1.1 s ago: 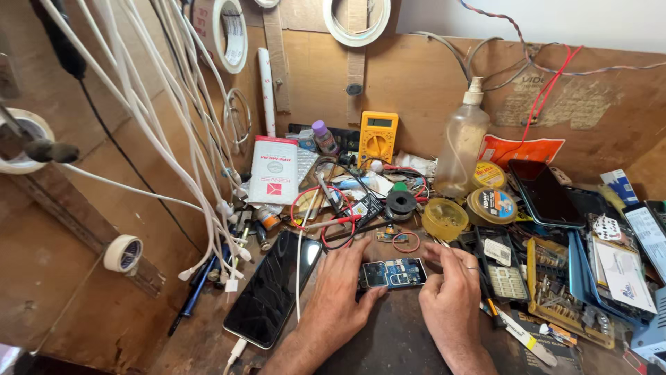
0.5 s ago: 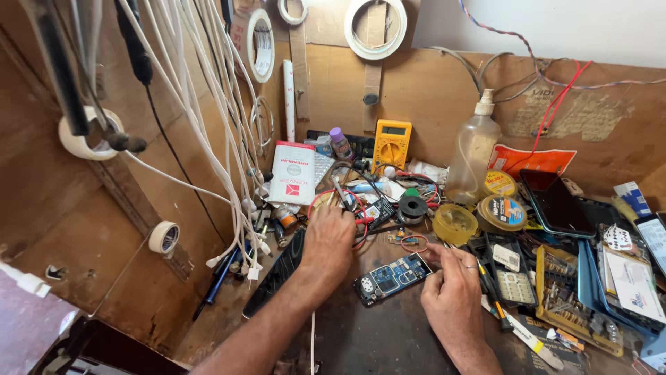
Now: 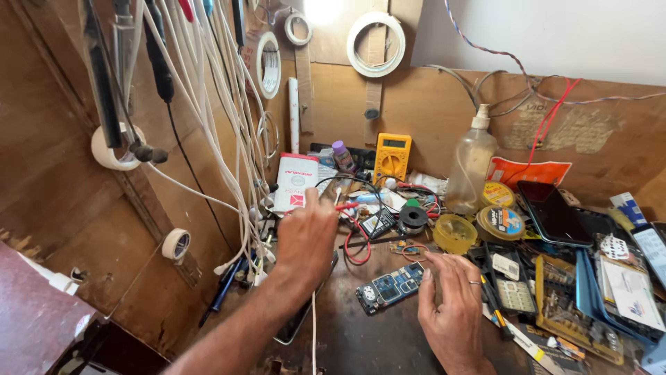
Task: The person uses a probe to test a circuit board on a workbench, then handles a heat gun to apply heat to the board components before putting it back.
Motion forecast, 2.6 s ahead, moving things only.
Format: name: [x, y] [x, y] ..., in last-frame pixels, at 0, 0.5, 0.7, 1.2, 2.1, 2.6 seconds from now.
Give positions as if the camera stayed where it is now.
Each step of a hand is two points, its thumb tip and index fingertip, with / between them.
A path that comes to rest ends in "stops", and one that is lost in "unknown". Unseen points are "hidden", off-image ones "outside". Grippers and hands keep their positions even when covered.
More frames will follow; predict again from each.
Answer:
multimeter probe with red lead: [338, 208] [346, 222] [338, 266] [335, 230] [372, 281] [356, 268]
multimeter probe with black lead: [377, 241] [377, 241] [364, 245] [392, 254] [439, 271] [452, 286]
left hand: [324, 220]/[326, 214] [367, 262]/[376, 238] [346, 259]/[348, 244] [341, 254]/[314, 215] [375, 292]/[366, 284] [365, 272]/[367, 270]
right hand: [426, 275]/[429, 254] [408, 268]/[407, 244] [384, 235]/[382, 229] [350, 219]/[354, 216] [429, 285]/[431, 293] [442, 285]/[437, 293]

